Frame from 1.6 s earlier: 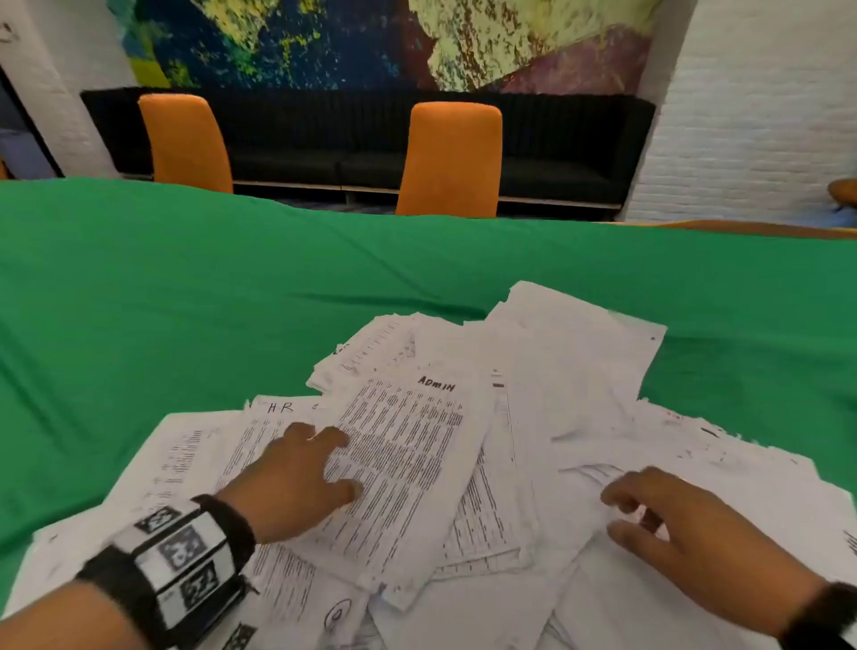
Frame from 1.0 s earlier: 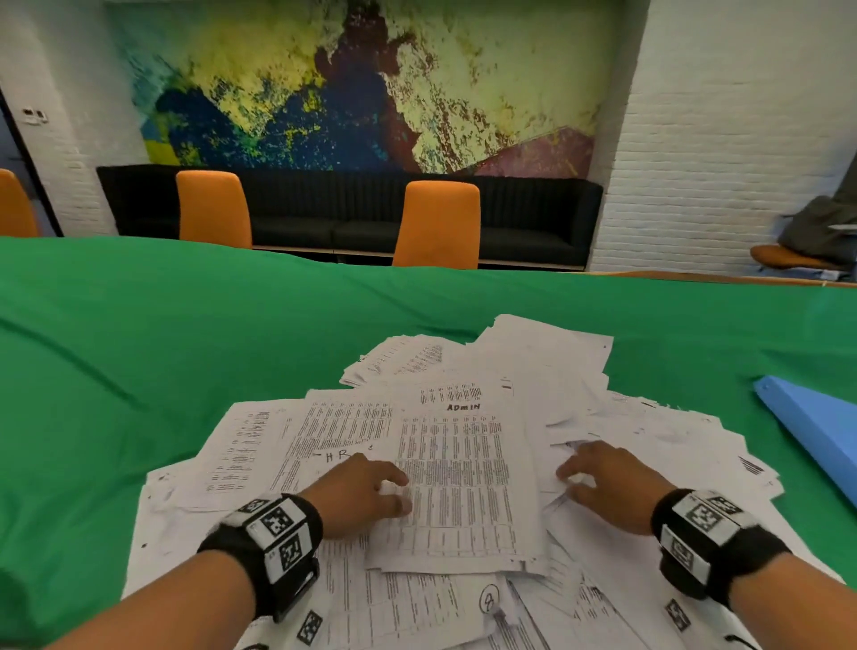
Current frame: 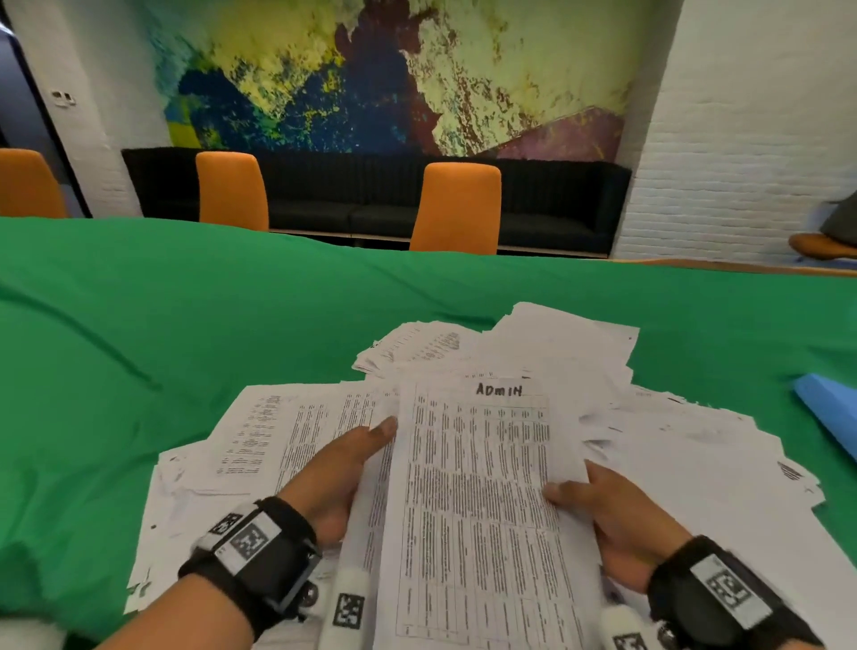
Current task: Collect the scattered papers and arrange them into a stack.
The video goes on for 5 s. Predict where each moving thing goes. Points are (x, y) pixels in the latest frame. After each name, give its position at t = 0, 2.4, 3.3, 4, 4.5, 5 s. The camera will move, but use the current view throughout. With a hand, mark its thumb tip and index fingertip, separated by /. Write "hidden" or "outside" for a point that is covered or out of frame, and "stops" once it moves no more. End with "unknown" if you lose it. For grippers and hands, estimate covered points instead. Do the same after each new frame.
paper stack marked ADMIN: (479, 516) hidden hidden (522, 504) (574, 486) (575, 509)
printed table sheet: hidden (421, 409) (421, 409) (421, 409) (421, 409) (442, 417)

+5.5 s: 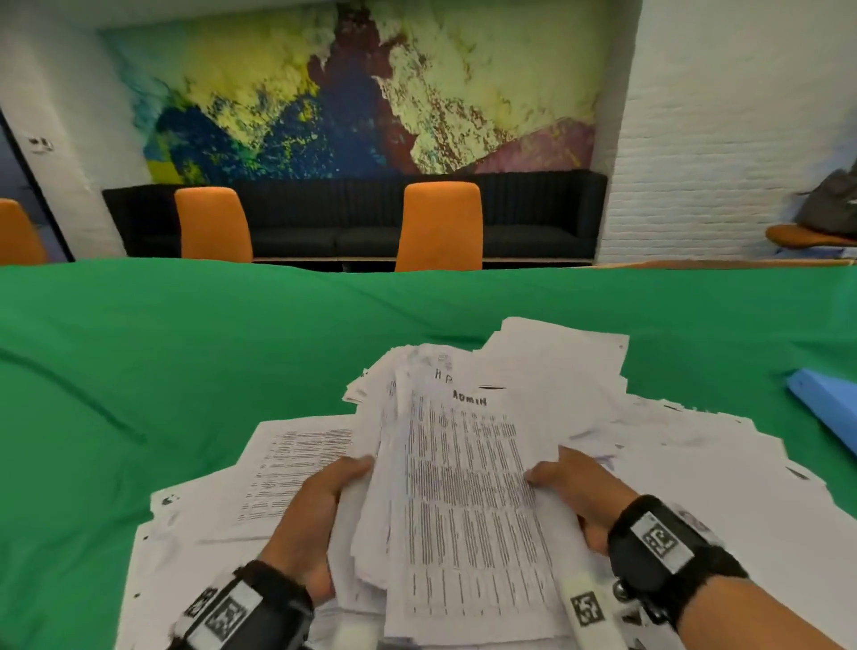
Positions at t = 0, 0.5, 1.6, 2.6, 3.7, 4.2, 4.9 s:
paper stack marked ADMIN: (469, 503) (457, 362) (540, 433) (509, 418) (514, 523) (455, 543) (631, 548)
left hand: (380, 457)/(411, 454) (386, 400)/(391, 361) (392, 384)/(396, 364) (423, 423)/(417, 389) (403, 447)/(420, 454) (397, 506)/(410, 483) (448, 487)/(420, 505)
right hand: (532, 478)/(513, 466) (537, 405)/(525, 369) (619, 411)/(591, 392) (566, 437)/(558, 399) (571, 495)/(556, 484) (511, 511)/(499, 479) (684, 518)/(668, 498)

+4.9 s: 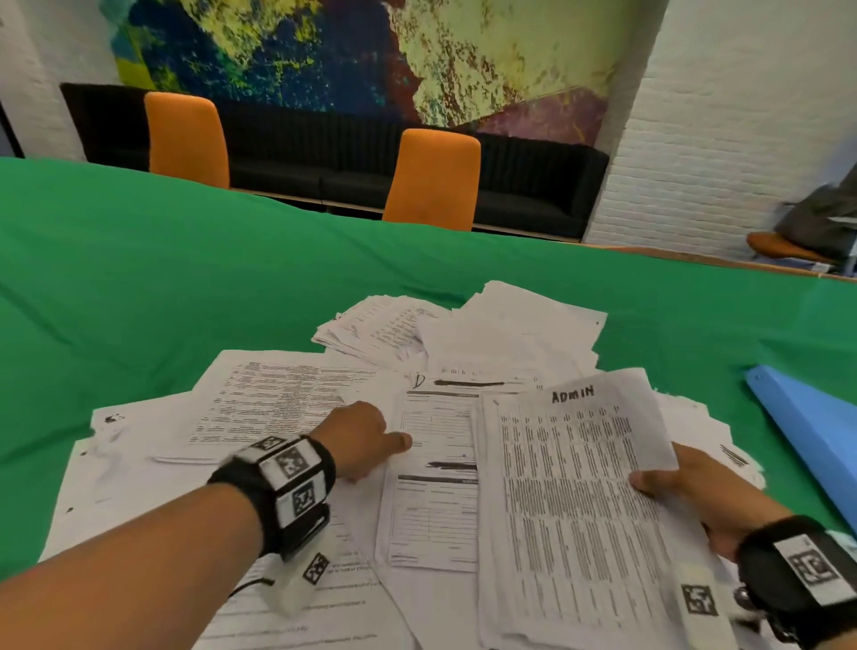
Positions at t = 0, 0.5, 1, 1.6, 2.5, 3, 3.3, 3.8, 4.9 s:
paper stack marked ADMIN: (578, 509) (524, 463) (521, 338) (577, 459) (451, 499) (474, 378) (461, 430) hidden (516, 461)
printed form with black bars: (435, 476) (414, 434) hidden hidden hidden hidden hidden hidden hidden
printed table sheet: hidden hidden (466, 488) (460, 429) hidden hidden hidden hidden hidden
printed table sheet: (265, 399) (265, 399) (265, 399) (265, 399) (265, 399) (265, 399) (265, 399) (265, 399) (267, 359)
left hand: (411, 435)/(379, 450) (437, 375)/(446, 399) (430, 336)/(429, 303) (423, 407)/(419, 408) (485, 326)/(494, 345) (405, 348)/(401, 307) (380, 401)/(386, 376) unknown
right hand: (633, 486)/(622, 467) (577, 452)/(562, 428) (585, 379)/(588, 341) (634, 463)/(631, 464) (533, 424)/(527, 428) (532, 373)/(531, 333) (516, 434)/(521, 394) unknown

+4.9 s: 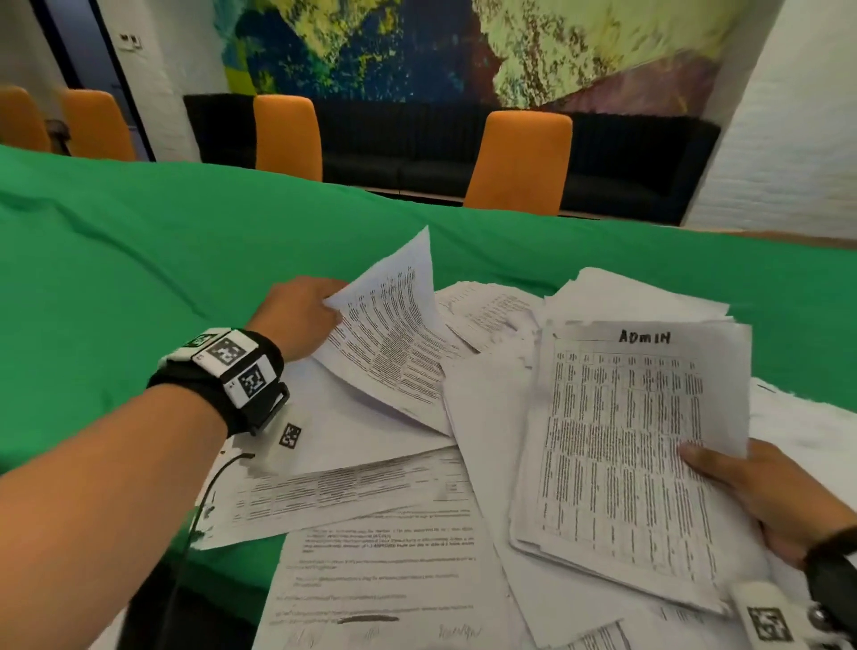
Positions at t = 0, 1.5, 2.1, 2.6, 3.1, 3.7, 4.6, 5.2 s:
paper stack marked ADMIN: (629, 456) (661, 372) (706, 381) (746, 411) (612, 396) (632, 493) (625, 400) (568, 447)
hole-punched table sheet: (321, 489) (321, 489) (321, 489) (461, 418) hidden hidden hidden hidden
left hand: (335, 311)/(357, 290) (582, 372)/(575, 333) (374, 443)/(361, 386) (438, 276)/(454, 289) (502, 251)/(502, 290) (401, 414)/(369, 416) (497, 245)/(502, 280) (477, 219)/(537, 283)
right hand: (672, 450)/(668, 450) (715, 391)/(705, 343) (770, 392)/(762, 365) (812, 383)/(762, 343) (668, 384)/(652, 363) (688, 475)/(681, 457) (709, 400)/(691, 349) (673, 387)/(642, 349)

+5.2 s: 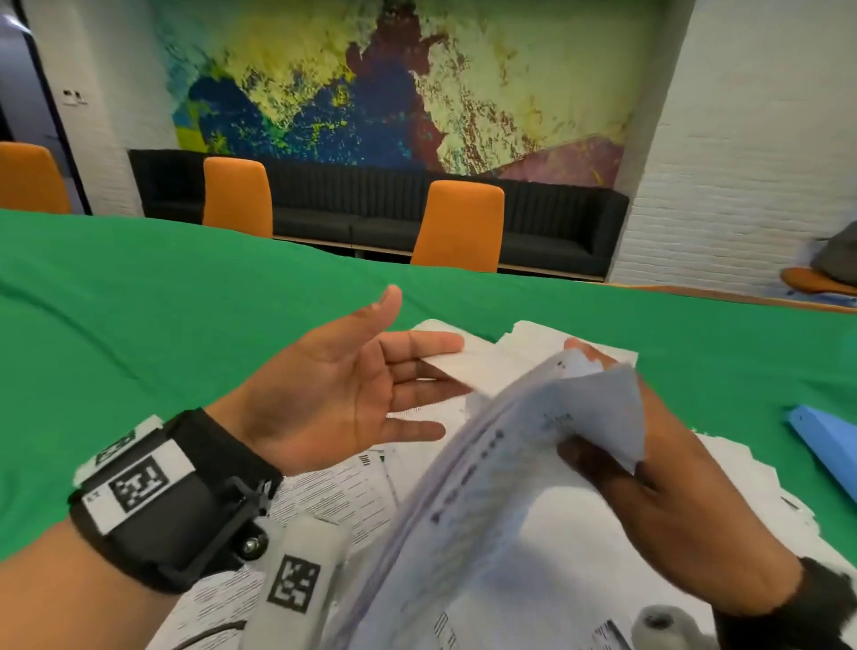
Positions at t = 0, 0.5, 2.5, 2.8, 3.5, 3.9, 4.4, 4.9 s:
paper stack marked ADMIN: (482, 496) (572, 379) hidden (531, 486) (491, 444) (476, 443) (523, 452) (536, 431)
printed sheets with black marker line: hidden hidden (236, 600) (310, 423) (417, 498) (423, 526) (435, 542) (435, 571)
left hand: (398, 301)/(456, 349) (487, 397)/(455, 300) (134, 630)/(164, 584) (217, 450)/(258, 399) (387, 488)/(413, 445) (388, 507)/(410, 461) (396, 506)/(408, 511) (470, 517)/(456, 514)
right hand: (564, 436)/(535, 406) (631, 377)/(629, 344) unknown

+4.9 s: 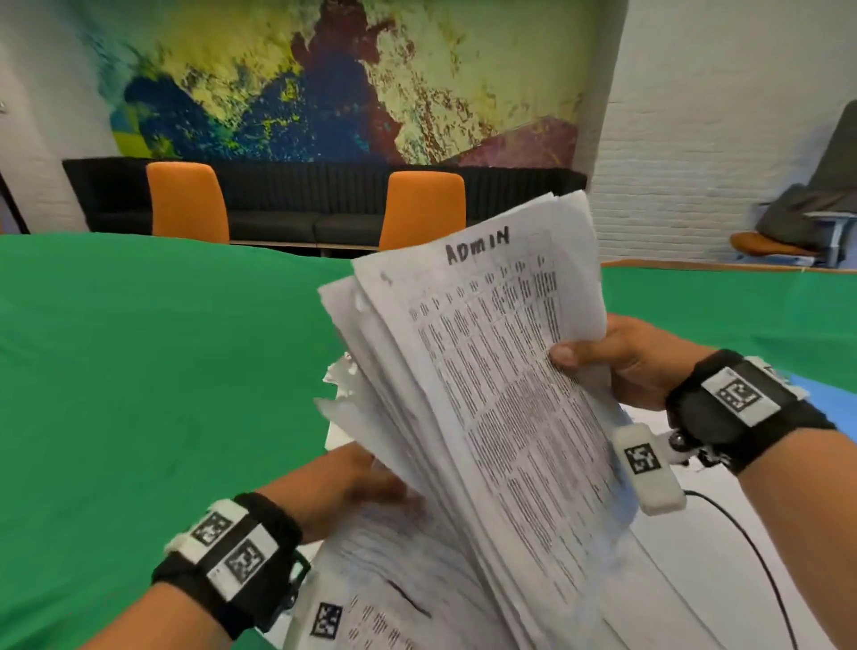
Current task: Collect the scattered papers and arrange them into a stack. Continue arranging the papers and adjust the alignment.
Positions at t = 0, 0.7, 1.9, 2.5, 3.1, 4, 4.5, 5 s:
paper stack marked ADMIN: (502, 415) (515, 416) (547, 433) (533, 445) (540, 448) (501, 343) (504, 355) (506, 367)
printed sheets with black marker line: (402, 570) (376, 488) hidden hidden hidden hidden hidden hidden
bundle of worn printed sheets: (365, 371) (365, 371) (365, 371) (420, 340) (438, 333) (381, 223) hidden hidden
left hand: (439, 509)/(430, 506) (357, 434)/(400, 437) (382, 414)/(390, 407) (375, 346)/(368, 354) (414, 353)/(403, 364) (376, 271)/(401, 276) unknown
right hand: (551, 364)/(530, 348) (573, 394)/(541, 385) (586, 431)/(584, 407) (570, 458)/(573, 441) (575, 461)/(575, 433) (555, 343)/(546, 323) unknown

